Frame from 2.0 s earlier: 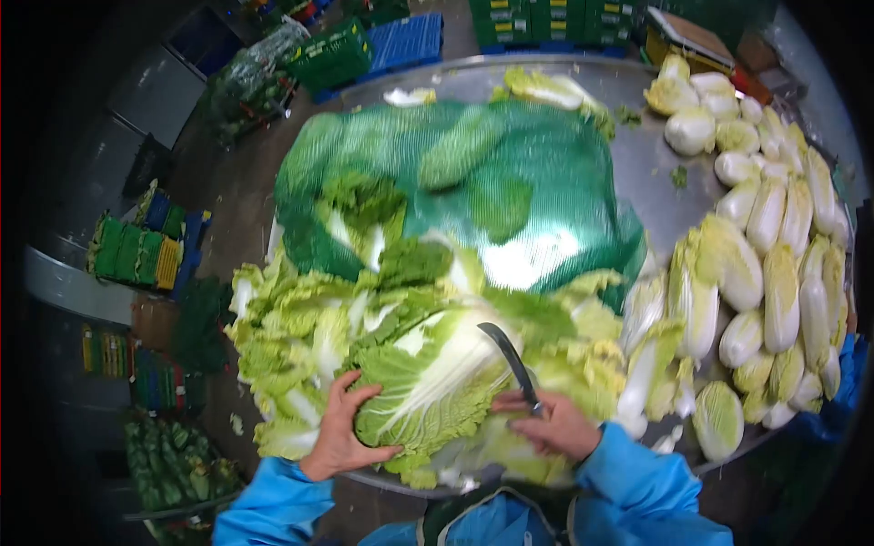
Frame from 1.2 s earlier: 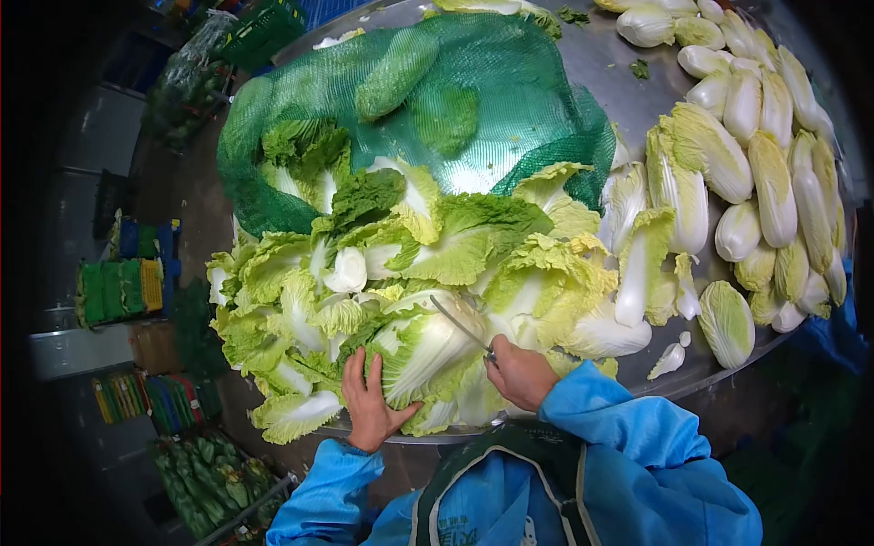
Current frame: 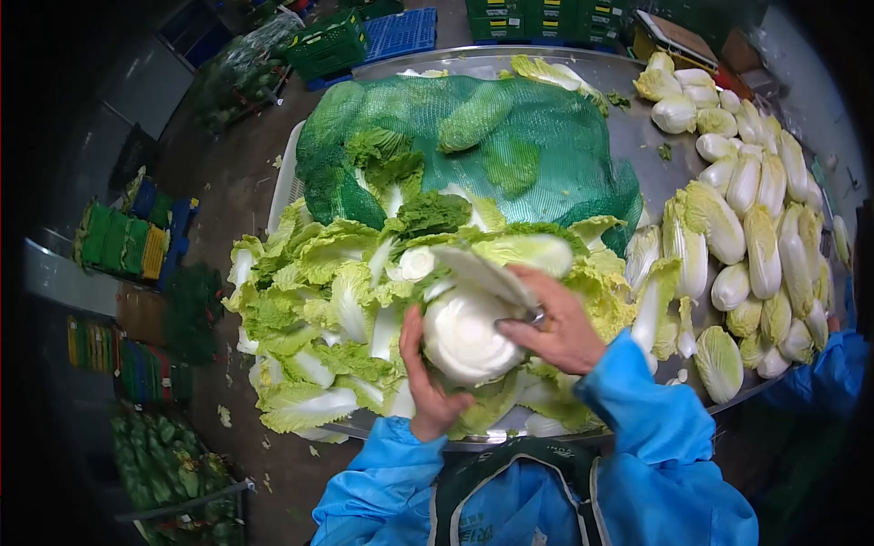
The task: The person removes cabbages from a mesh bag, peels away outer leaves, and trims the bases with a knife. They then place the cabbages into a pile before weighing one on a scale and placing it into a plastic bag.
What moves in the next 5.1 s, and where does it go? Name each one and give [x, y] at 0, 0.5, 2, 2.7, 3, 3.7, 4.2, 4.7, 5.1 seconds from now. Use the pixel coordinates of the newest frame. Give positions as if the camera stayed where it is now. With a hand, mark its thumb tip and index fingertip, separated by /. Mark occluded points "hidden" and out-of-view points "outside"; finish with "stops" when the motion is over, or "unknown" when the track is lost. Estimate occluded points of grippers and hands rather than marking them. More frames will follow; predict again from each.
curved knife: [526, 313] [505, 266] [520, 278] [557, 271] [585, 251] [535, 202] [521, 315] [515, 295] [483, 272]
large napa cabbage: [468, 332] [473, 356] [485, 303] [501, 283] [514, 276] [486, 336] [472, 336] [472, 363] [446, 350]
left hand: [479, 374]/[429, 321] [458, 357]/[438, 318] [446, 302]/[487, 295] [470, 336]/[491, 327] [459, 340]/[460, 330] [469, 360]/[477, 352] [491, 379]/[449, 345] [384, 349]/[386, 354] [465, 380]/[421, 349]
right hand: [502, 324]/[505, 289] [489, 284]/[500, 267] [502, 287]/[515, 249] [536, 317]/[535, 303] [558, 289]/[556, 302] [506, 251]/[517, 230] [506, 355]/[510, 359] [496, 329]/[500, 320] [475, 302]/[478, 310]

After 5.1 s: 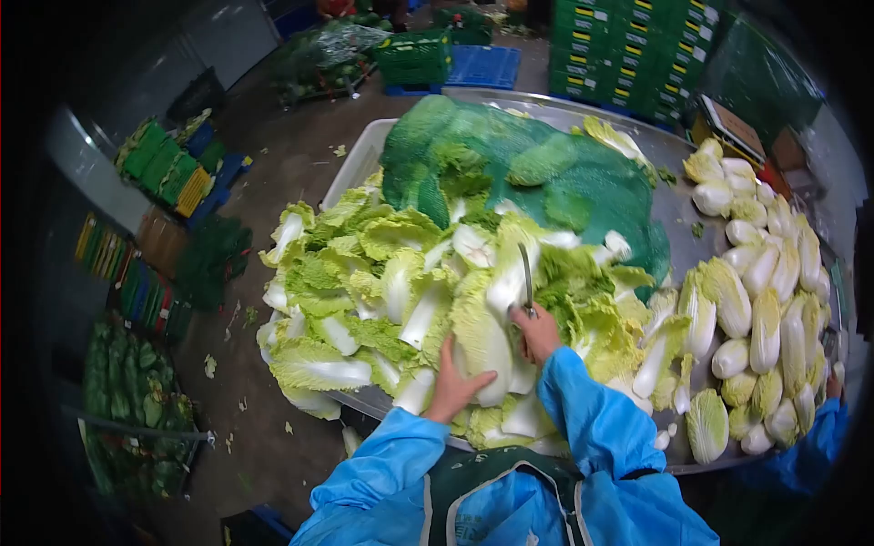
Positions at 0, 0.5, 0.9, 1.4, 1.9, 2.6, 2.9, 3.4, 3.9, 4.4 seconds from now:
curved knife: [529, 284] [508, 268] [551, 266] [666, 272] [632, 312] [646, 351] [700, 333] [760, 307] [795, 288] [551, 204]
large napa cabbage: [481, 341] [491, 357] [507, 382] [508, 362] [534, 380] [607, 309] [746, 319] [823, 352] hidden hidden
heap of loose cabbage leaves: [403, 300] [403, 300] [403, 300] [403, 300] [403, 300] [403, 300] [403, 300] [488, 287] [463, 306] [388, 292]
left hand: [491, 370]/[456, 337] [458, 365]/[478, 355] [453, 356]/[489, 350] [471, 328]/[513, 331] [497, 348]/[531, 366] [580, 301]/[600, 297] [684, 265]/[687, 264] [654, 350]/[657, 295] [566, 383]/[586, 349] [437, 356]/[459, 329]
right hand: [518, 305]/[515, 317] [501, 305]/[508, 295] [546, 301]/[530, 300] [643, 273]/[659, 259] [599, 324]/[600, 316] [625, 377]/[603, 365] [742, 381]/[731, 364] [825, 364]/[816, 377] [787, 293]/[790, 289] [542, 232]/[544, 230]

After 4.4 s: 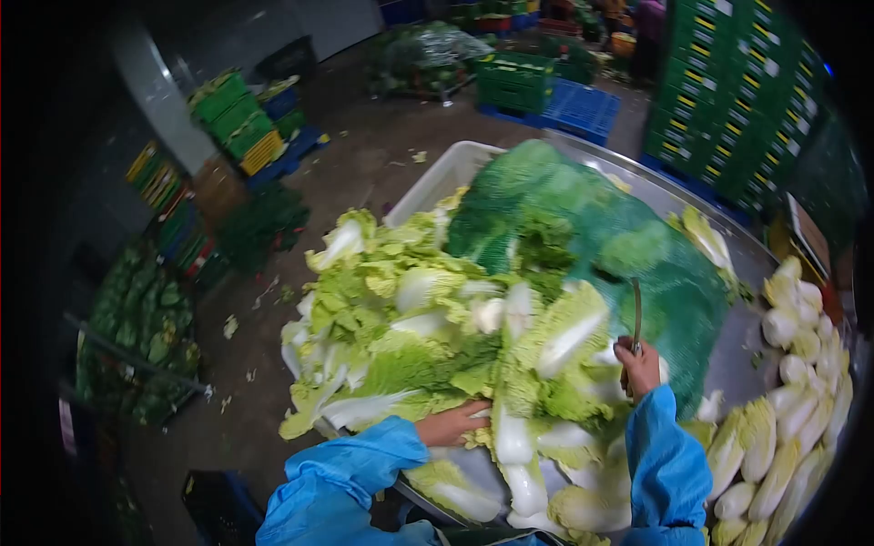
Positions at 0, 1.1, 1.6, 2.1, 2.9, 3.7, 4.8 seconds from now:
curved knife: [636, 321] [663, 383] [737, 459] [749, 500] [660, 400] [674, 383] [590, 444]
pale slender napa cabbage: hidden [529, 273] [529, 273] [529, 273] hidden [558, 348] [455, 435]
green mesh bag: [594, 246] [605, 254] [603, 282] [632, 328] [591, 323] [591, 323] [586, 335]
heap of loose cabbage leaves: [430, 341] [404, 263] [375, 291] stops
left hand: [462, 438]/[494, 421] [398, 250]/[397, 234] [469, 226]/[453, 197] [534, 219]/[535, 213] [572, 305]/[538, 272] [559, 307]/[549, 286] [433, 451]/[408, 411]
right hand: [616, 352]/[618, 346] [655, 390]/[667, 400] [735, 470]/[736, 478] [722, 518]/[732, 509] [634, 414]/[632, 419] [654, 400]/[655, 402] [579, 452]/[586, 443]

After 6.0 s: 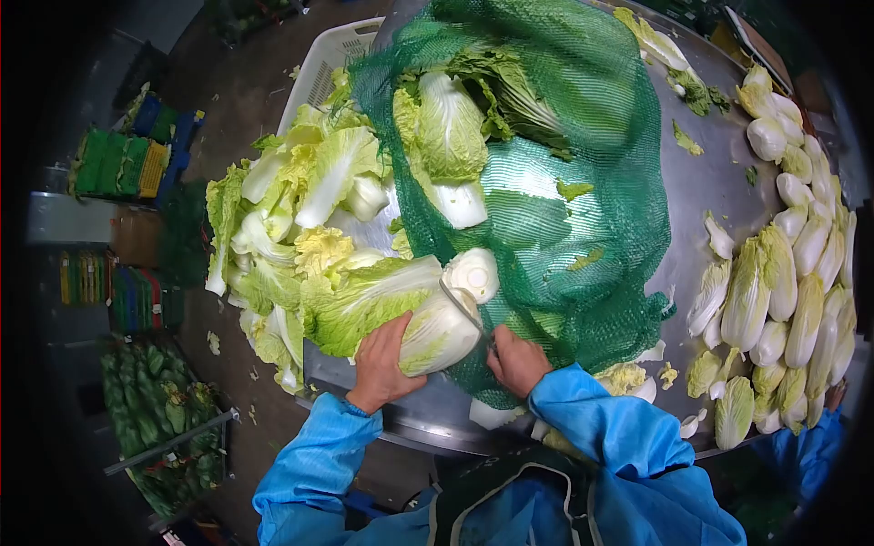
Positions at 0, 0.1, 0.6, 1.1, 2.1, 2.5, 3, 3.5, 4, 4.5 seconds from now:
curved knife: [468, 314] [470, 307] [503, 283] [556, 319] [542, 372] [630, 325] [654, 298] [676, 370] [653, 336] [757, 365]
pale slender napa cabbage: [437, 332] [436, 328] [464, 356] [453, 390] [465, 412] [426, 413] [509, 415] [481, 345] [596, 345] [734, 339]
left hand: [419, 370]/[408, 315] [420, 368]/[409, 312] [470, 405]/[415, 340] [408, 402]/[411, 358] [412, 470]/[448, 409] [408, 483]/[458, 414] [457, 485]/[521, 413] [485, 410]/[483, 346] [610, 421]/[576, 362] [730, 378]/[724, 338]
right hand: [491, 353]/[501, 342] [490, 345]/[500, 333] [512, 346]/[491, 321] [514, 358]/[539, 298] [516, 435]/[504, 392] [589, 354]/[618, 306] [597, 363]/[597, 347] [656, 384]/[666, 351] [650, 363]/[664, 332] [740, 407]/[720, 383]

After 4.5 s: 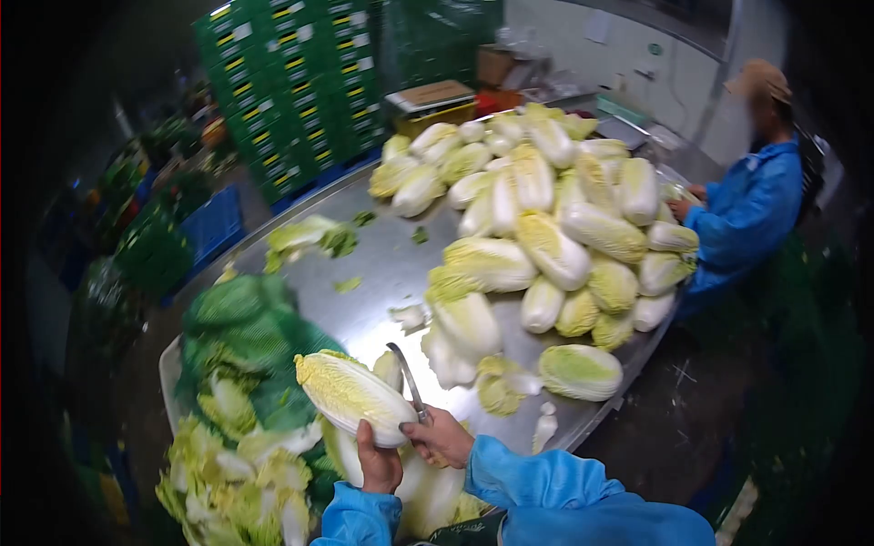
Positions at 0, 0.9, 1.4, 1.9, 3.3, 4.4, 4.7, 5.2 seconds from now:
curved knife: [411, 384] [533, 195] [259, 377] [282, 298] [289, 362] [372, 429] [388, 462] [347, 459]
green leafy napa cabbage: [256, 349] [256, 349] [256, 349] [256, 349] [270, 448] [334, 494] stops
small pale green cabbage piece: [229, 405] [229, 405] [226, 395] [225, 414] [236, 427] stops
left hand: [357, 422]/[369, 398] [272, 374]/[272, 371] [235, 394]/[209, 397] [214, 426]/[193, 401] [242, 461]/[212, 443] [340, 512]/[296, 478] [338, 513]/[300, 477] [337, 506]/[304, 477]
right hand: [406, 424]/[402, 420] [524, 200]/[524, 197] [268, 403]/[270, 403] [288, 325]/[290, 313] [291, 386]/[295, 383] [367, 431]/[373, 434] [389, 467]/[392, 456] [366, 480]/[372, 470]

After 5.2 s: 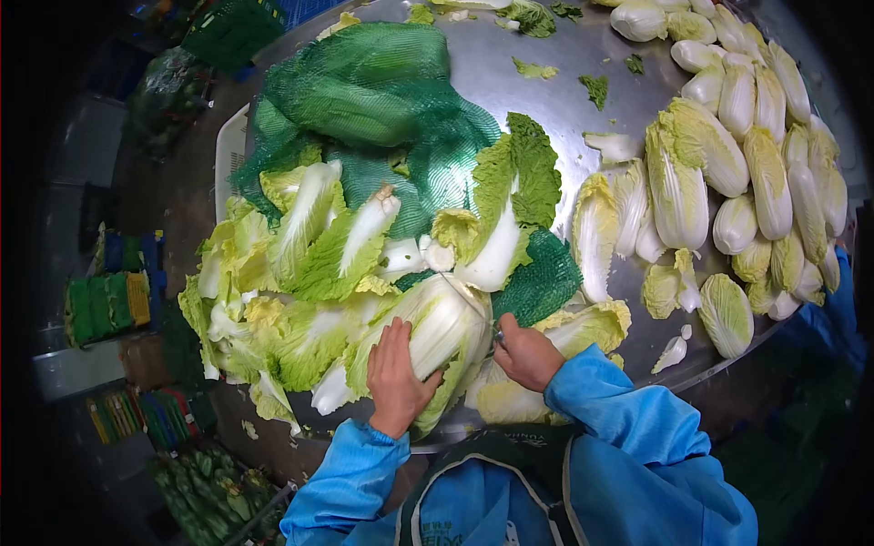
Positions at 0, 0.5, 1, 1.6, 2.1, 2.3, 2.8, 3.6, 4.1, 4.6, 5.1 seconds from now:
curved knife: [477, 308] [478, 286] [494, 285] [386, 365] [288, 319] [299, 330] [374, 292] [414, 310] [448, 329] [411, 320] [427, 323]
green leafy napa cabbage: [434, 341] [429, 329] [420, 336] [363, 391] [356, 374] [361, 380] [372, 389] [378, 369] [425, 364] [394, 369] [379, 369]
left hand: [435, 371]/[407, 324] [422, 365]/[395, 318] [414, 378]/[385, 333] [397, 416]/[303, 359] [395, 397]/[310, 365] [393, 402]/[315, 370] [380, 441]/[321, 401] [353, 415]/[357, 396] [355, 409]/[362, 403] [403, 394]/[386, 375] [350, 399]/[368, 375]
right hand: [495, 347]/[507, 333] [499, 322]/[506, 309] [483, 338]/[493, 325] [374, 385]/[380, 345] [317, 367]/[341, 332] [324, 380]/[337, 341] [393, 346]/[404, 324] [403, 367]/[417, 349] [434, 359]/[458, 323] [413, 354]/[422, 337] [422, 336]/[429, 334]

